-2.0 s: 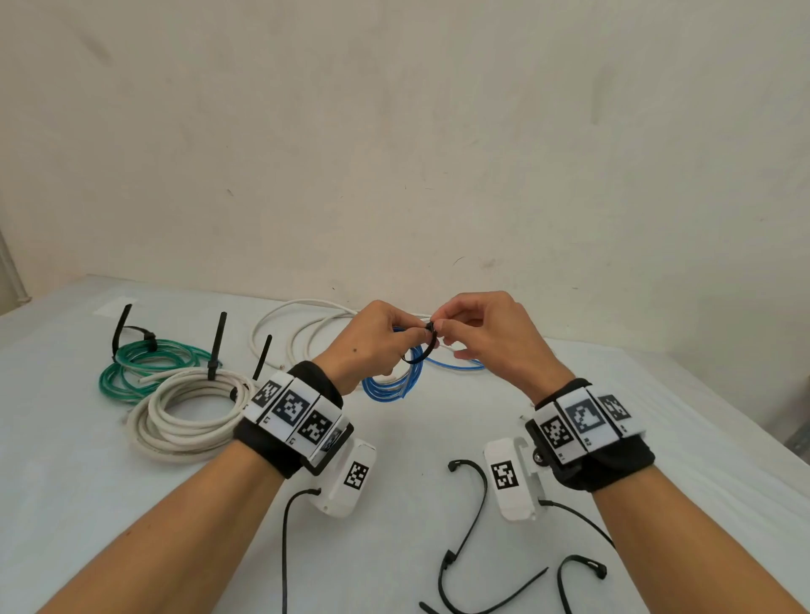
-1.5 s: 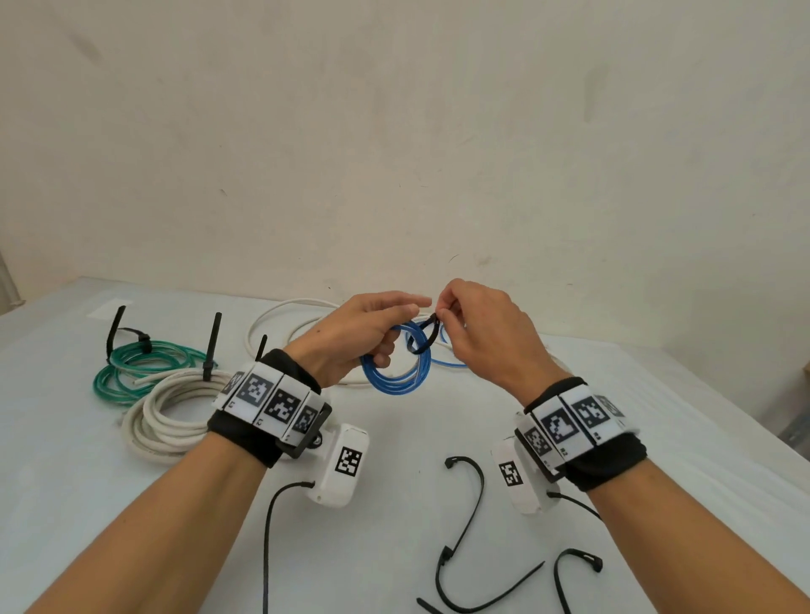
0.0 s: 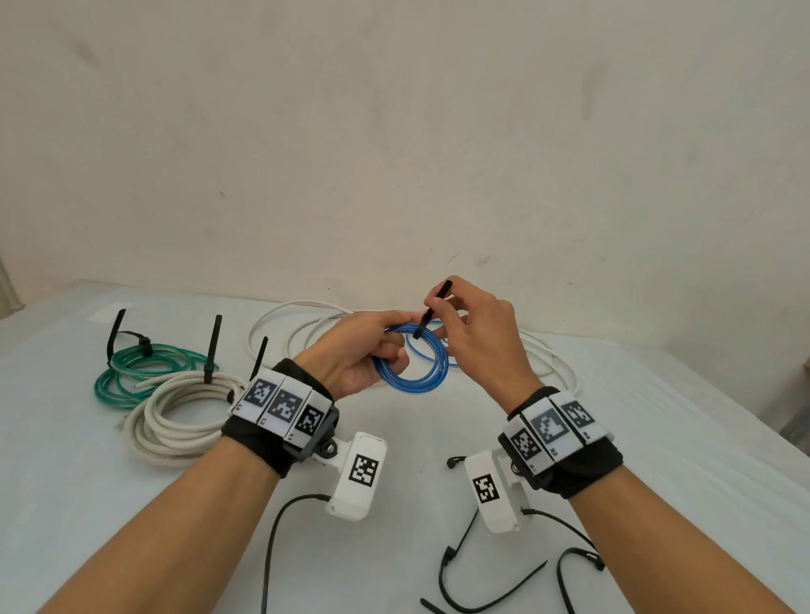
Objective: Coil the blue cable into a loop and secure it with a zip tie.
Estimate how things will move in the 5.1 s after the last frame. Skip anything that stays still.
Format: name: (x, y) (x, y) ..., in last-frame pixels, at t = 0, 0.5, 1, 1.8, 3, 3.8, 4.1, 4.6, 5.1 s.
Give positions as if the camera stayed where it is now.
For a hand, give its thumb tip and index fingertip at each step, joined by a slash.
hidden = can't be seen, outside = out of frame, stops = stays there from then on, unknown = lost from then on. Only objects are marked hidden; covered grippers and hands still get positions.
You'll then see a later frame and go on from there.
black zip tie: (432, 310) (434, 311) (429, 310) (425, 296) (448, 309) (438, 325) (437, 311) (432, 306) (433, 299)
left hand: (407, 319)/(427, 322) (419, 330)/(435, 335) (418, 312)/(432, 323) (410, 307)/(428, 315) (409, 313)/(433, 323) (424, 316)/(431, 332) (418, 306)/(417, 322) (410, 317)/(423, 331) (424, 319)/(433, 337)
right hand: (432, 296)/(429, 305) (435, 302)/(430, 312) (433, 297)/(425, 307) (441, 333)/(432, 332) (448, 304)/(448, 312) (452, 316)/(446, 320) (446, 304)/(440, 306) (437, 300)/(432, 305) (430, 299)/(432, 305)

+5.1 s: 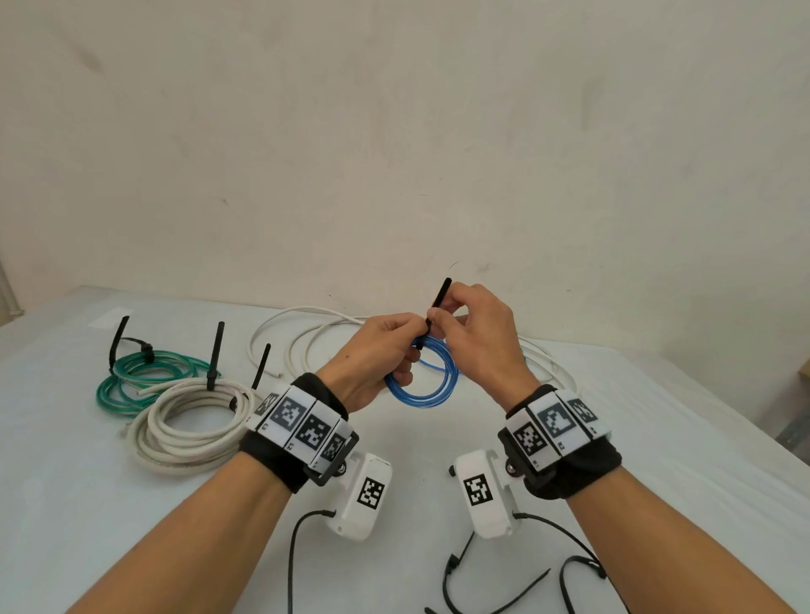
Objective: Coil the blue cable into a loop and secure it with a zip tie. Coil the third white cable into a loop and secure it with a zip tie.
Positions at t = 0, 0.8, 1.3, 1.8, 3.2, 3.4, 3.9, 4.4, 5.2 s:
blue cable coil: (423, 372) (425, 366) (383, 332) (265, 343) hidden (46, 447) stops
black zip tie: (435, 308) (426, 298) (378, 267) (259, 276) (33, 386) stops
white cable: (316, 325) (316, 325) (316, 325) (316, 325) (418, 325) (450, 324) (400, 278) (430, 304) (415, 325)
left hand: (426, 326)/(435, 345) (422, 321)/(438, 324) (378, 312)/(392, 305) (244, 327)/(253, 325) (300, 313)/(302, 324) (334, 296)/(322, 330) (363, 248)/(378, 251) (406, 256)/(418, 267) (391, 299)/(423, 319)
right hand: (432, 307)/(434, 312) (425, 293)/(428, 297) (404, 323)/(400, 323) (325, 331)/(324, 343) (382, 390)/(382, 387) (368, 342)/(372, 344) (390, 348)/(395, 346) (451, 291)/(451, 273) (433, 296)/(413, 296)

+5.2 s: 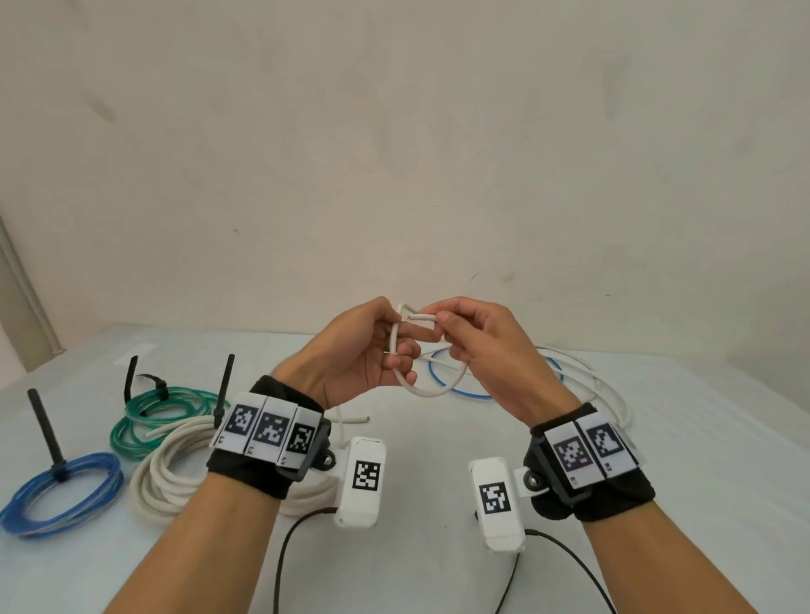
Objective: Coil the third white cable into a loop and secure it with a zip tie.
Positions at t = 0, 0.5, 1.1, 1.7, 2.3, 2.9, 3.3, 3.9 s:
white cable: (425, 352) (426, 358) (425, 361) (433, 347) (432, 344) (440, 319) (424, 341) (400, 295)
left hand: (399, 324)/(437, 342) (395, 319)/(429, 328) (412, 326)/(436, 329) (410, 329)/(434, 326) (418, 299)/(415, 326) (410, 289)/(403, 313) (412, 297)/(397, 321) (369, 263)/(367, 277)
right hand: (445, 316)/(424, 318) (439, 322)/(431, 320) (431, 332)/(427, 317) (444, 310)/(439, 323) (447, 301)/(436, 319) (461, 289)/(449, 305) (445, 302)/(422, 327) (445, 318)/(428, 310)

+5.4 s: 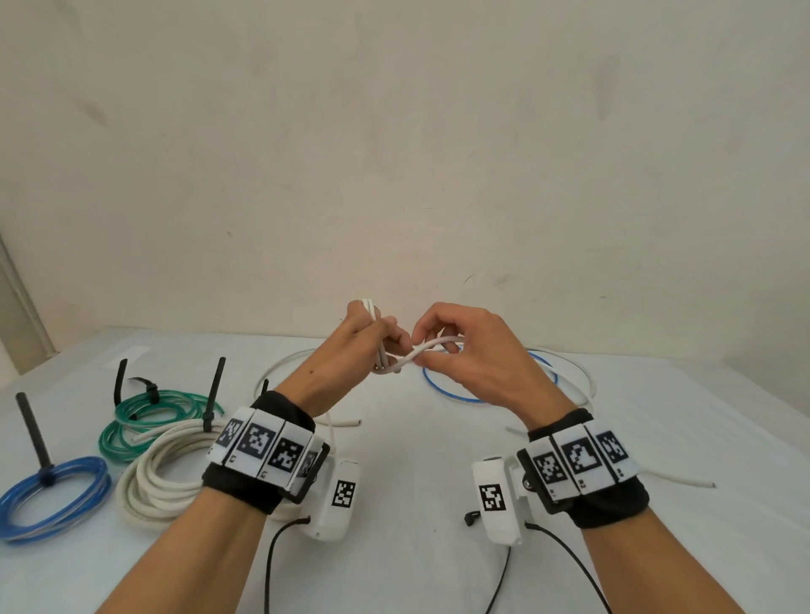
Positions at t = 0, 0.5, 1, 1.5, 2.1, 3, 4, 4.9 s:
white cable: (392, 351) (396, 357) (409, 379) (414, 354) (402, 320) (396, 323) (371, 321) (407, 361)
left hand: (393, 319)/(398, 342) (388, 310)/(392, 331) (424, 330)/(431, 378) (415, 301)/(394, 336) (374, 273)/(368, 313) (377, 275)/(369, 304) (362, 266)/(372, 284) (408, 324)/(405, 363)
right hand: (414, 355)/(415, 347) (426, 378)/(423, 376) (427, 373)/(435, 348) (437, 323)/(441, 318) (430, 307)/(419, 324) (432, 299)/(409, 325) (410, 350)/(394, 344) (394, 351)/(404, 329)

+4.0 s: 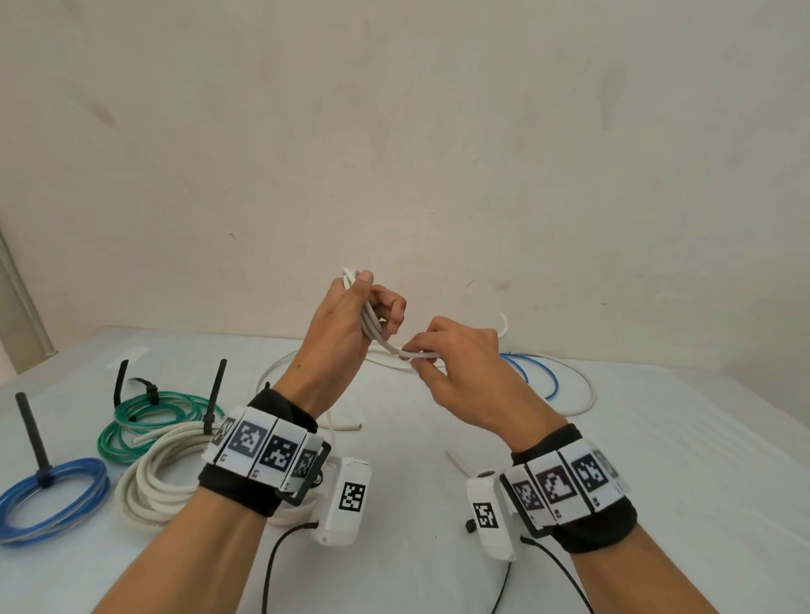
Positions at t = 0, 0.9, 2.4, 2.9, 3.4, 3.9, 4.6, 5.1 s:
white cable: (375, 325) (410, 366) (414, 353) (436, 346) (411, 348) (426, 341) (489, 366) (501, 366)
black zip tie: (508, 571) (508, 571) (508, 571) (508, 571) (508, 571) (508, 571) (517, 573) (497, 464)
left hand: (367, 270)/(377, 288) (411, 329)/(408, 368) (401, 300)/(394, 331) (425, 293)/(419, 331) (403, 298)/(394, 329) (405, 301)/(398, 333) (483, 512)/(479, 500) (458, 448)/(448, 453)
right hand: (413, 355)/(397, 349) (398, 356)/(408, 334) (427, 305)/(418, 316) (468, 284)/(443, 331) (430, 292)/(411, 331) (451, 290)/(436, 328) (491, 308)/(491, 347) (507, 308)/(504, 345)

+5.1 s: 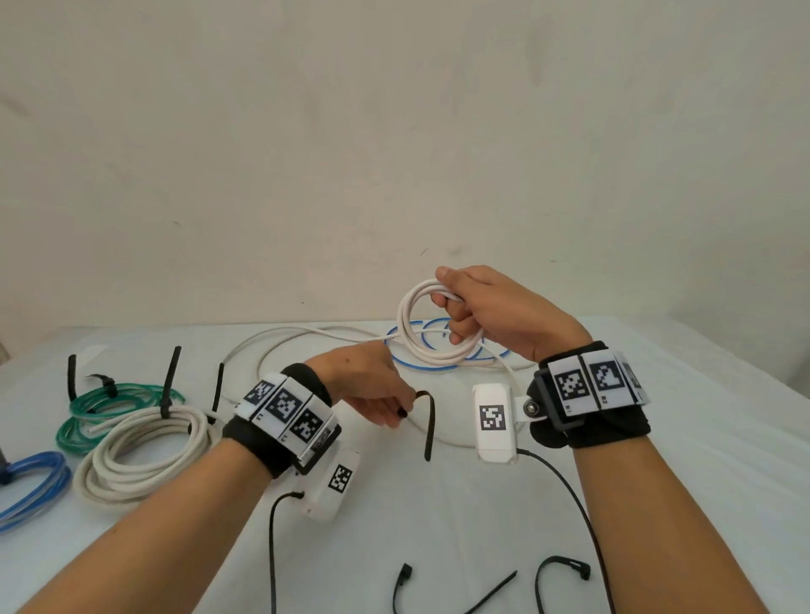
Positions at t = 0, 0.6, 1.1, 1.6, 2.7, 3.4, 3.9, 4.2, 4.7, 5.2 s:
white cable: (438, 323) (408, 334) (400, 338) (399, 331) (409, 347) (415, 346) (418, 347) (416, 346) (410, 338) (401, 340)
black zip tie: (430, 410) (378, 315) (389, 261) (384, 260) (372, 281) (381, 283) (382, 288) (373, 284) (371, 274) (368, 274)
left hand: (408, 405)/(401, 411) (375, 318)/(365, 325) (371, 316)/(363, 320) (378, 301)/(371, 320) (374, 280)/(381, 271) (373, 282)/(382, 273) (379, 289)/(387, 280) (372, 270)/(385, 283) (375, 272)/(388, 271) (374, 253)/(377, 261)
right hand: (439, 268)/(438, 303) (405, 277)/(409, 308) (399, 281)/(370, 291) (398, 262)/(375, 294) (391, 293)/(383, 310) (393, 295)/(388, 313) (392, 295)/(389, 313) (390, 292)/(388, 310) (385, 281)/(387, 300) (393, 276)/(403, 298)

